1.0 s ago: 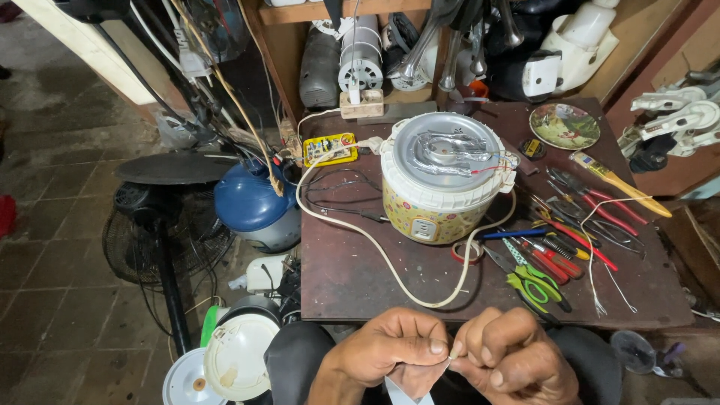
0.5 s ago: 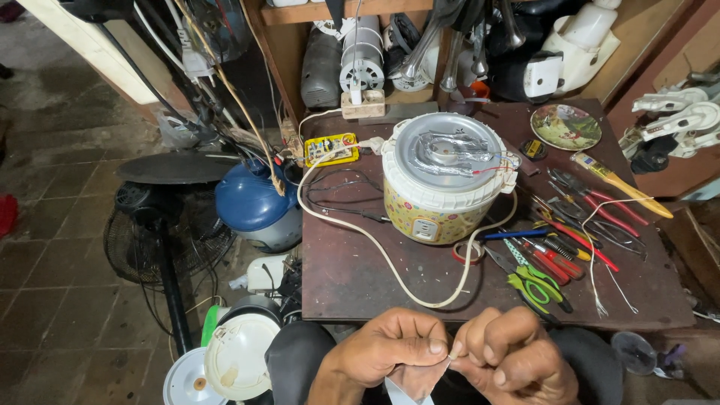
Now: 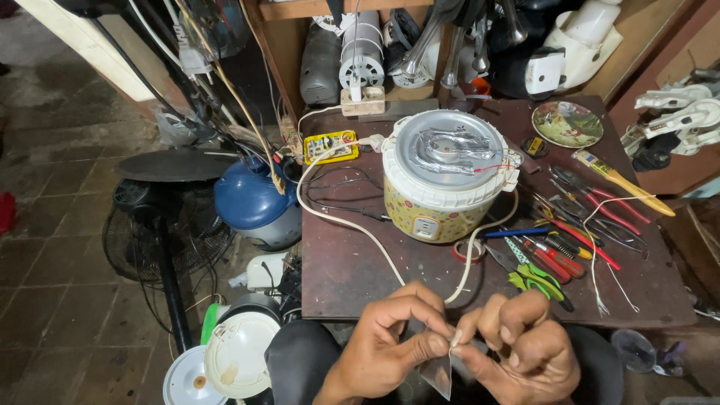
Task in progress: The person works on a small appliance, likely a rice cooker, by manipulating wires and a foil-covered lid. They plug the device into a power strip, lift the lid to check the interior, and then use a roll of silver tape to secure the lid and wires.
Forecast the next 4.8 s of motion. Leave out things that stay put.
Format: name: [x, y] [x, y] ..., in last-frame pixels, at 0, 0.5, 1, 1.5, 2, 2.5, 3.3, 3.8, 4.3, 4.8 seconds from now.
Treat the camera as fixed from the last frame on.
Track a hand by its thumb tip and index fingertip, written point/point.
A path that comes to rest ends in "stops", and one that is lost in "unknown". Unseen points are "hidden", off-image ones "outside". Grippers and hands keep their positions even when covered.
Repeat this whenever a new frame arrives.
strip of silver foil tape: [435, 376] [430, 387] [430, 383] [427, 351] [448, 336] [426, 313] [442, 353] [447, 349] [433, 275] [447, 274]
left hand: [448, 341]/[450, 334] [437, 354]/[445, 356] [436, 349]/[442, 349] [414, 314]/[424, 318] [424, 311]/[426, 305] [445, 313]/[417, 258] [444, 316]/[459, 303] [432, 305]/[439, 304] [447, 232]/[431, 217] [465, 243]/[466, 238]
right hand: [462, 354]/[522, 366] [451, 357]/[510, 341] [450, 360]/[512, 352] [444, 347]/[500, 345] [457, 344]/[462, 296] [453, 306]/[449, 286] [464, 312]/[465, 310] [467, 298]/[464, 293] [461, 207]/[461, 201] [471, 216]/[470, 214]

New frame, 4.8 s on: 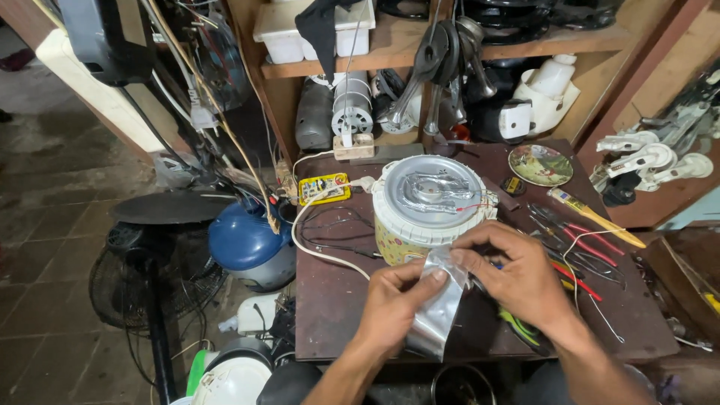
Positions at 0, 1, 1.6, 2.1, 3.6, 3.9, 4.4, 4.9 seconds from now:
strip of silver foil tape: [436, 306] [416, 251] [413, 250] [412, 253] [423, 245] [408, 251] [411, 253] [415, 256]
left hand: [451, 277]/[453, 272] [426, 196]/[418, 207] [426, 196]/[418, 205] [427, 195]/[419, 205] [424, 192]/[415, 202] [419, 206]/[410, 216] [420, 209]/[409, 225] [415, 214]/[408, 227]
right hand: [455, 251]/[454, 249] [436, 178]/[428, 177] [433, 186]/[435, 176] [438, 189]/[441, 181] [429, 191]/[446, 182] [430, 195]/[446, 182] [420, 195]/[430, 182] [433, 198]/[444, 178]

